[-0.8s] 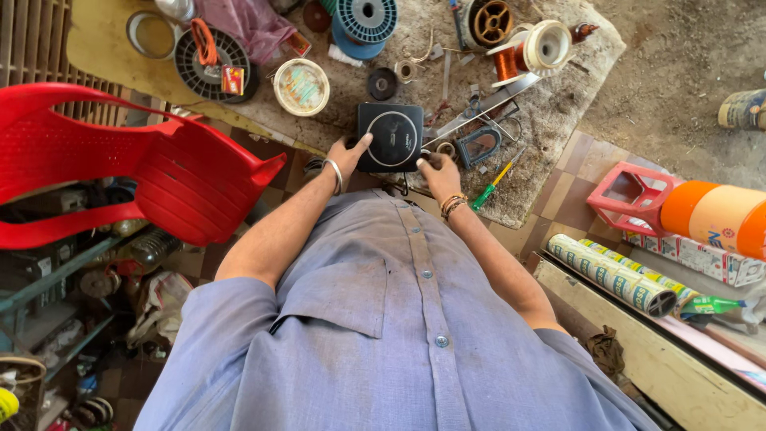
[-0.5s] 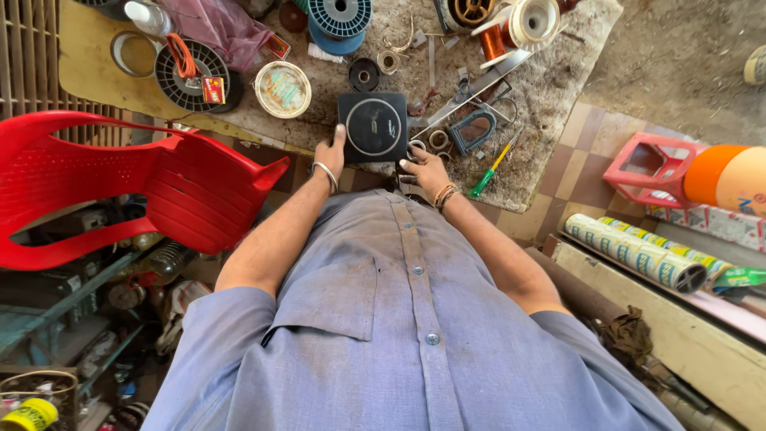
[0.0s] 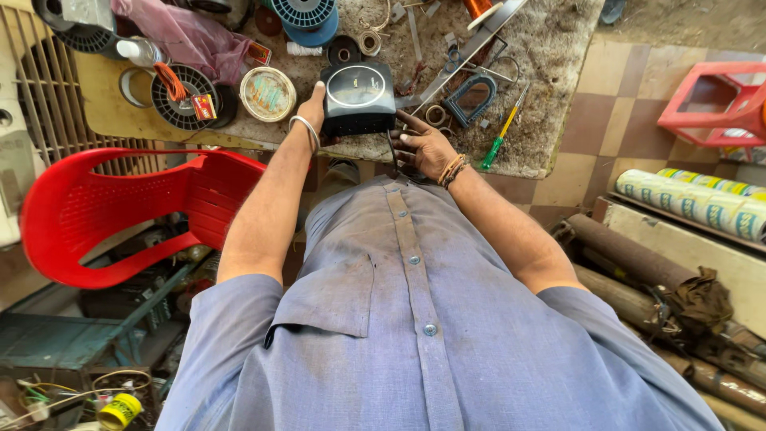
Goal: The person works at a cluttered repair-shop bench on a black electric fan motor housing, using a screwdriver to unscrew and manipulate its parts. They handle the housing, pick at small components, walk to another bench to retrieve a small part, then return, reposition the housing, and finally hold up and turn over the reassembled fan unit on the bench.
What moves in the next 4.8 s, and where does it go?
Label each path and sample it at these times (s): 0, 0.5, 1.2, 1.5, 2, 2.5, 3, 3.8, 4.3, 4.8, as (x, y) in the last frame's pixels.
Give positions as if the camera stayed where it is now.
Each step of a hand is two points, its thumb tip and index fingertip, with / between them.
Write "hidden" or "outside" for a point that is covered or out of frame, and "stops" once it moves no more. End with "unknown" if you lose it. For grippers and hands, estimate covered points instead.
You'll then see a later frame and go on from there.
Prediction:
black square fan motor housing: (359, 98) (361, 110) (363, 128) (370, 139) (384, 142) (382, 142) (380, 138) (392, 122) (347, 126) (337, 104)
left hand: (322, 74)/(336, 100) (324, 81)/(335, 104) (326, 99)/(351, 101) (326, 102)/(352, 101) (365, 108)/(368, 102) (343, 88)/(364, 101) (340, 98)/(356, 106) (351, 146)/(356, 122) (319, 136)/(325, 131) (312, 122)/(309, 116)
right hand: (402, 136)/(397, 112) (380, 117)/(380, 119) (388, 181)/(399, 134) (389, 188)/(394, 135) (400, 186)/(398, 163) (402, 186)/(407, 149) (405, 176)/(413, 140) (430, 90)/(389, 101) (358, 83)/(360, 93) (348, 78)/(366, 81)

